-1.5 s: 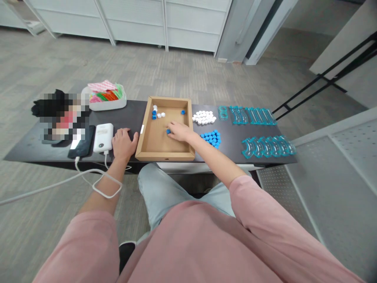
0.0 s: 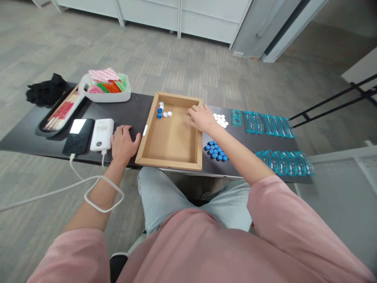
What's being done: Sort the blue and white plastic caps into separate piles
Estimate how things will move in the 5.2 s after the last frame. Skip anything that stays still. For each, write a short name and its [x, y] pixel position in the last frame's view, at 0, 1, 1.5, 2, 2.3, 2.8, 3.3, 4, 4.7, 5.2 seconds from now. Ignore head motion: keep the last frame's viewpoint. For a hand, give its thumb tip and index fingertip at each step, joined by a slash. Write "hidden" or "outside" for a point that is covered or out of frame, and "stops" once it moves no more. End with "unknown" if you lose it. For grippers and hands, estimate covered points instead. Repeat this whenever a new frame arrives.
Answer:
white plastic cap: [170, 114] [170, 114] [170, 114] [170, 114] [170, 114] [170, 114] [170, 114] [169, 125] [228, 131] [223, 125]
right hand: [191, 120]/[188, 117] [233, 148]/[237, 148] [234, 153]/[233, 149] [235, 154]/[236, 151] [234, 156]/[236, 155] [234, 156]/[232, 146] [202, 132]/[197, 126] [168, 128]/[165, 126] [227, 132]/[231, 132] [221, 128]/[226, 125]

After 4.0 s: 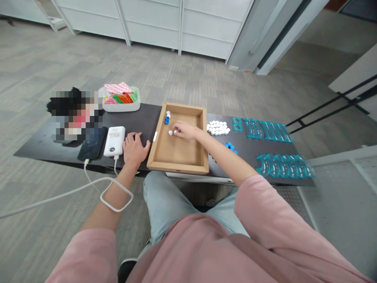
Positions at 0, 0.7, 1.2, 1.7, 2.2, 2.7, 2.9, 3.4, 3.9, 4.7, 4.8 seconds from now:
white plastic cap: [175, 132] [230, 137] [226, 132] hidden hidden hidden hidden hidden hidden hidden hidden
white plastic cap: [171, 132] [171, 132] [171, 132] [171, 132] [194, 136] [234, 138] [231, 135] hidden hidden hidden hidden
blue plastic cap: [167, 119] [167, 119] [167, 119] [167, 119] [167, 119] [167, 119] [167, 119] [167, 119] [166, 123] [244, 149] [244, 158]
right hand: [175, 134]/[172, 133] [230, 138]/[233, 137] [224, 134]/[228, 132] [175, 132]/[171, 127] [191, 137]/[185, 136] [229, 138]/[231, 138] [225, 137]/[227, 135] [211, 126]/[211, 124] [166, 130]/[164, 126] [242, 148]/[243, 148] [243, 155]/[245, 155]

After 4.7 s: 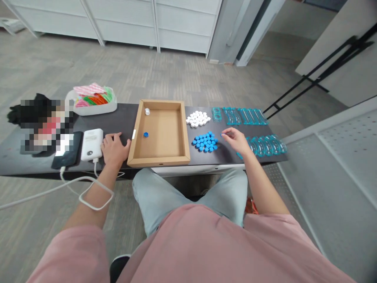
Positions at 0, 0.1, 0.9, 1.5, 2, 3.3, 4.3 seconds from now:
blue plastic cap: [223, 135] [224, 143] [220, 146] hidden hidden hidden hidden
right hand: [220, 135]/[222, 134] [223, 141]/[225, 141] [219, 147]/[218, 145] [243, 151]/[243, 144] [239, 151]/[238, 144] [237, 154]/[240, 146] [146, 140]/[143, 137]

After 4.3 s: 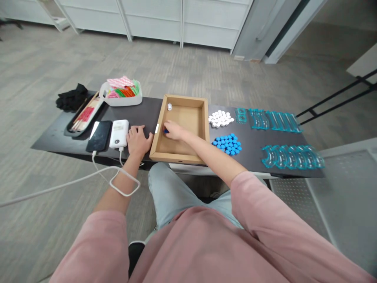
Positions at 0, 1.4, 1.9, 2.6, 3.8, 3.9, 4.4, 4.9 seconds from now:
white plastic cap: [170, 108] [170, 108] [170, 109] [215, 122] [222, 125] [217, 122] hidden hidden
white plastic cap: [170, 105] [170, 105] [170, 105] [170, 105] [170, 105] [170, 105] [179, 108] [191, 112]
right hand: [166, 135]/[164, 132] [229, 122]/[228, 120] [169, 111]/[167, 109] [216, 124]/[218, 121] [222, 127]/[221, 124] [216, 122]/[216, 120] [168, 112]/[166, 108] [191, 114]/[187, 111]

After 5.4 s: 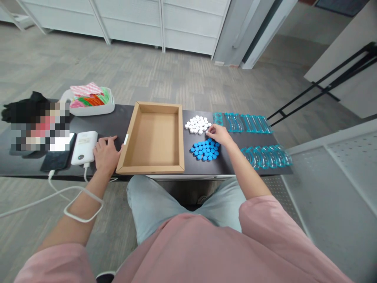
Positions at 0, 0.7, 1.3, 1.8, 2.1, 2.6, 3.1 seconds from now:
left hand: [121, 145]/[115, 137] [134, 151]/[125, 137] [122, 146]/[121, 139] [108, 171]/[106, 163] [120, 190]/[116, 190] [162, 213]/[162, 211] [181, 225]/[180, 224]
right hand: [207, 134]/[209, 132] [220, 158]/[220, 157] [216, 156]/[216, 145] [206, 143]/[202, 141] [211, 135]/[205, 136] [211, 132]/[209, 134] [213, 157]/[213, 148]

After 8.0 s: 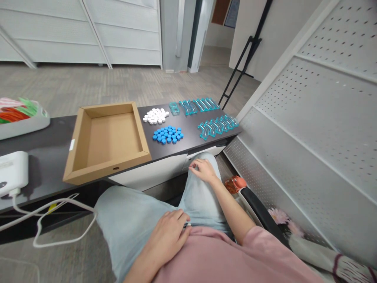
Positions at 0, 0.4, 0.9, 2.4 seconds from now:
left hand: [190, 230]/[191, 230] [189, 225]/[191, 223] [187, 224]/[188, 222] [185, 224]/[186, 220]
right hand: [188, 168]/[188, 171] [172, 148]/[177, 125] [170, 140]/[170, 130] [174, 137]/[173, 132]

